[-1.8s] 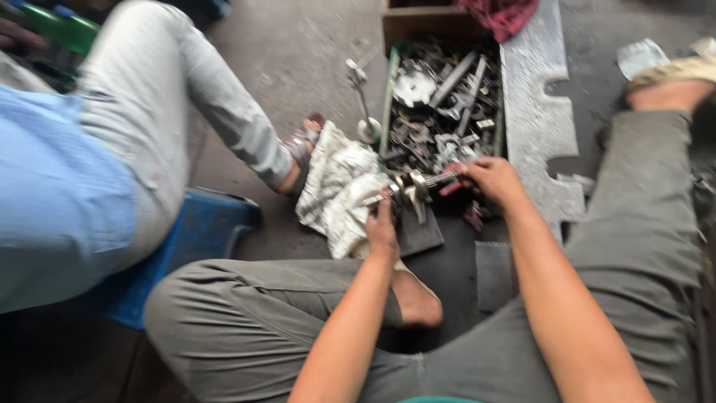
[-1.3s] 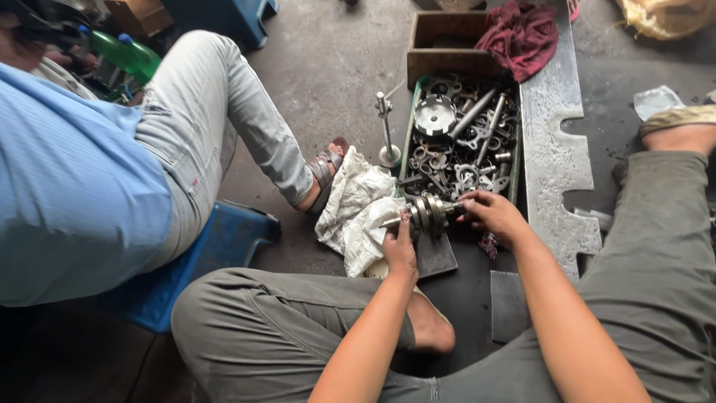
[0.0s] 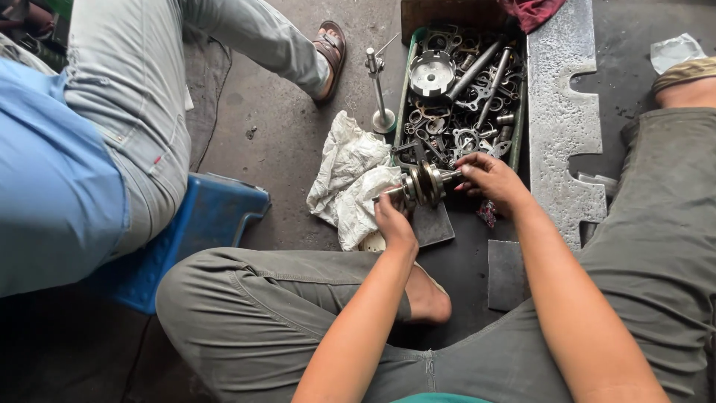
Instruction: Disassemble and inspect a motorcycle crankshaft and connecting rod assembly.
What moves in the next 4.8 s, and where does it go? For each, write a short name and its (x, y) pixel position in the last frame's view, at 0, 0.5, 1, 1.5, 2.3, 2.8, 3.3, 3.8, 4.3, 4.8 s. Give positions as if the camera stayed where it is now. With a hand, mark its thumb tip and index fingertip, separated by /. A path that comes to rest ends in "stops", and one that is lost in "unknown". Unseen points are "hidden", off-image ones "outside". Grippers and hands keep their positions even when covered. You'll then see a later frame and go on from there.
left hand: (380, 196)/(394, 188) (329, 197)/(354, 181) (320, 192)/(348, 176) (319, 192)/(349, 175) (329, 182)/(359, 168) (418, 203)/(413, 180) stops
right hand: (467, 163)/(459, 167) (466, 170)/(462, 182) (472, 166)/(467, 172) (471, 169)/(467, 178) (465, 166)/(465, 180) (460, 185)/(468, 183) (425, 237)/(444, 224) (426, 191)/(436, 177) (429, 188)/(422, 180) (432, 190)/(422, 181)

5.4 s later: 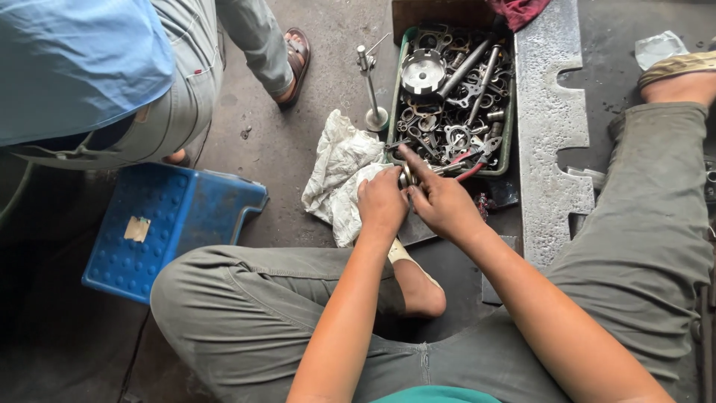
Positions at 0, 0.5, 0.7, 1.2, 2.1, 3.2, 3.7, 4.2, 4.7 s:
left hand: (405, 189)/(399, 167) (405, 188)/(399, 166) (405, 188)/(400, 166) (403, 188)/(398, 165) (403, 185)/(397, 162) (403, 183)/(396, 159) (403, 184)/(396, 159) (402, 183)/(396, 159) (403, 185)/(386, 154)
right hand: (412, 190)/(403, 147) (411, 185)/(406, 139) (415, 189)/(405, 148) (413, 194)/(404, 150) (412, 188)/(406, 149) (422, 178)/(409, 165) (422, 176)/(409, 169) stops

